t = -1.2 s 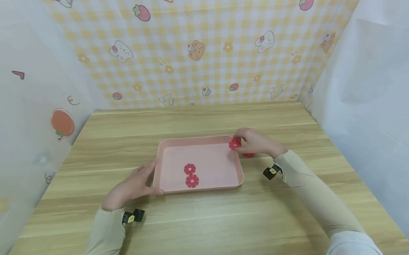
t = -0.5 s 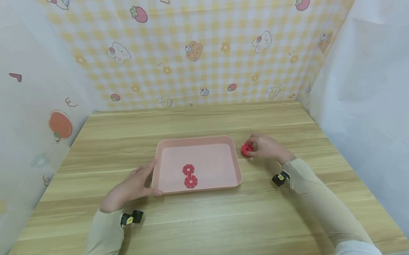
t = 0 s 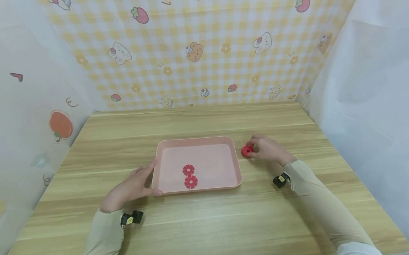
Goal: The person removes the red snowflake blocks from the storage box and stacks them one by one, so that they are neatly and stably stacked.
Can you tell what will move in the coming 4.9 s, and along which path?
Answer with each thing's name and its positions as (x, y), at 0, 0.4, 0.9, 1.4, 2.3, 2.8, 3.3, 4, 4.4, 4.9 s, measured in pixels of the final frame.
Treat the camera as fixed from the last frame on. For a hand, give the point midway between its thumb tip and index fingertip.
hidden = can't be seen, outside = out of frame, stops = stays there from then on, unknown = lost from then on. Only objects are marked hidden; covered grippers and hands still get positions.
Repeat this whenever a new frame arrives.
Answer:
red snowflake block: (189, 170) (189, 170) (189, 170) (189, 170) (189, 170) (189, 170) (188, 170) (190, 160) (196, 154) (217, 147)
right hand: (246, 152) (245, 149) (237, 148) (221, 150) (189, 164) (185, 171) (185, 172) (188, 164) (194, 158) (213, 150)

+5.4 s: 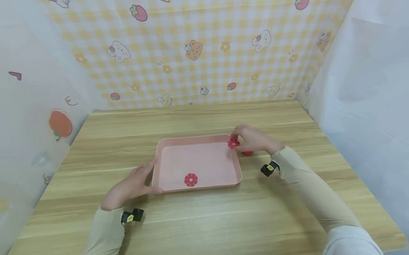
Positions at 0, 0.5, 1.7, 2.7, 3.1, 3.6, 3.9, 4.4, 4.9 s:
red snowflake block: (234, 144) (246, 146) (246, 148) hidden hidden (247, 148) stops
right hand: (230, 146) (243, 147) (243, 147) (219, 151) (206, 157) (190, 170) (185, 174) (185, 179) (185, 183)

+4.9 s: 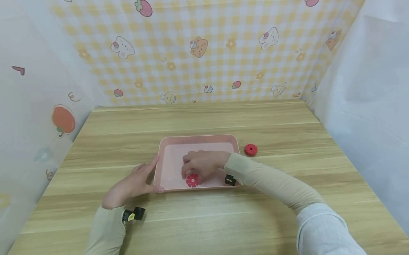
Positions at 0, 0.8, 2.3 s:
red snowflake block: (192, 180) (192, 170) (246, 146)
right hand: (188, 182) (190, 173) (243, 148)

